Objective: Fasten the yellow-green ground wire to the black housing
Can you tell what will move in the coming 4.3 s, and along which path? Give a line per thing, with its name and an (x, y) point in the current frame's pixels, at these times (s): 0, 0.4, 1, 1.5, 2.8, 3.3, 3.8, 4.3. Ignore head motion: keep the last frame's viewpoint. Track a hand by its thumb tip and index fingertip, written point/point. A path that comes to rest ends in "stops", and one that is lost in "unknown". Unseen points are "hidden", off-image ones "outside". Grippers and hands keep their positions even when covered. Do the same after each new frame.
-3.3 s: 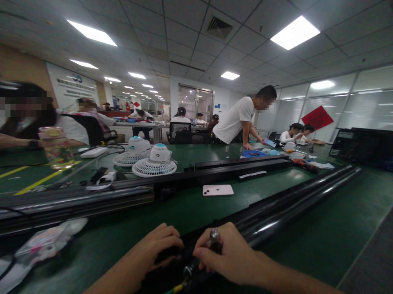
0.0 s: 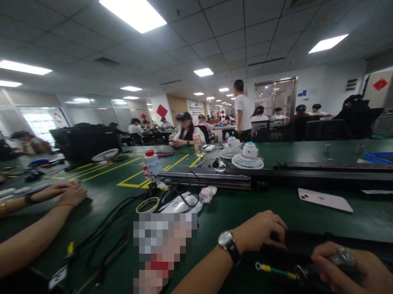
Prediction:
silver ratchet wrench: hidden hidden (323, 255) (323, 257) (327, 260) (309, 247) (312, 247) (312, 250)
left hand: (288, 255)/(283, 250) (289, 255)/(287, 251) (289, 241)/(289, 243) (287, 241)/(289, 240) (290, 252)/(290, 249) (286, 243)/(287, 240) stops

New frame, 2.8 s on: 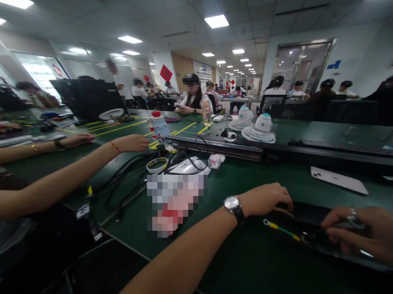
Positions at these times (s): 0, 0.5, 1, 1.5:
silver ratchet wrench: (330, 228) (321, 216) stops
right hand: (328, 232)/(328, 238) (325, 223)/(319, 225) (325, 224)/(320, 226) (330, 227)/(321, 229)

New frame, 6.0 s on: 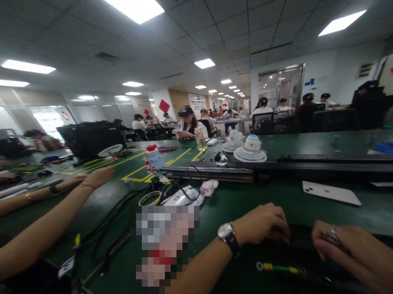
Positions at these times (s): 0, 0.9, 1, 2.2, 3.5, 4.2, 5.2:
silver ratchet wrench: (321, 249) (317, 238) (316, 237) (316, 237) (323, 247) (324, 253) (327, 246)
left hand: (288, 242)/(288, 240) (289, 231)/(291, 234) (288, 231)/(290, 233) (278, 230)/(277, 231) (286, 239)/(282, 236) (291, 237)/(286, 229) (291, 232)/(290, 231)
right hand: (312, 239)/(318, 255) (308, 229)/(309, 239) (309, 229)/(309, 240) (309, 228)/(308, 240) (314, 239)/(315, 254) (315, 241)/(315, 257) (319, 237)/(321, 251)

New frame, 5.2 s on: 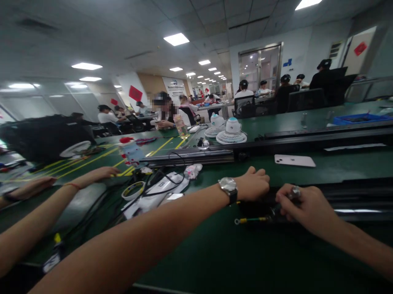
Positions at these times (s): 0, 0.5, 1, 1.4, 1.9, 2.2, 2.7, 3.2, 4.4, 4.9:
left hand: (262, 199)/(262, 199) (256, 191)/(259, 190) (261, 202)/(265, 198) (267, 214)/(272, 207) (263, 205)/(271, 212) (266, 204)/(271, 213) (269, 202)/(277, 205) (272, 209)/(276, 213) stops
right hand: (279, 197)/(281, 207) (273, 195)/(275, 202) (272, 199)/(276, 206) (274, 199)/(275, 204) (275, 199)/(271, 202) (277, 196)/(273, 202) (277, 191)/(276, 198) (276, 194)/(276, 200) (277, 200)/(276, 202) (277, 195)/(273, 202)

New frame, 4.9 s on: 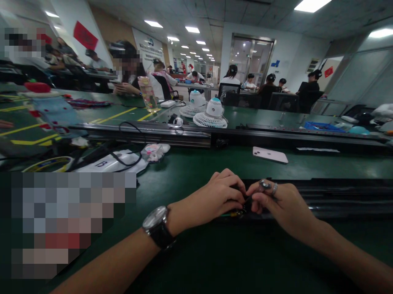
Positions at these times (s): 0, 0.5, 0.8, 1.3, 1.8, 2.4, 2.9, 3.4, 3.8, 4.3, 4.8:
silver ratchet wrench: (255, 195) (255, 194) (254, 195) (252, 193) (255, 195) (254, 200) (253, 202) stops
left hand: (243, 207)/(245, 212) (242, 206)/(250, 209) (242, 208)/(250, 209) (243, 210)/(249, 207) (243, 199)/(247, 198) (232, 181)/(233, 181) stops
right hand: (253, 192)/(247, 200) (252, 193)/(247, 201) (253, 192)/(246, 199) (252, 194)/(252, 205) (253, 188)/(252, 198) (251, 194)/(253, 207) (251, 196)/(256, 213) (250, 198)/(254, 212) (251, 197)/(255, 212) (253, 195)/(254, 211) (255, 197)/(253, 206)

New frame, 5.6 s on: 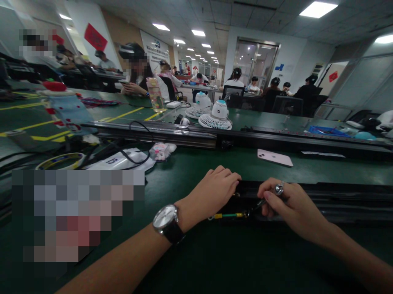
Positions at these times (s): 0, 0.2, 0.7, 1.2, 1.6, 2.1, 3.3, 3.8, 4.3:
silver ratchet wrench: (263, 201) (263, 200) (263, 197) (262, 197) (262, 197) (261, 196) (262, 196) (259, 196) (257, 195)
right hand: (264, 194)/(260, 200) (264, 192)/(258, 195) (265, 187)/(255, 187) (265, 187)/(260, 191) (265, 186)/(262, 190) (263, 183)/(265, 192) (263, 183)/(265, 189) (260, 184)/(261, 190) (257, 183)/(258, 189)

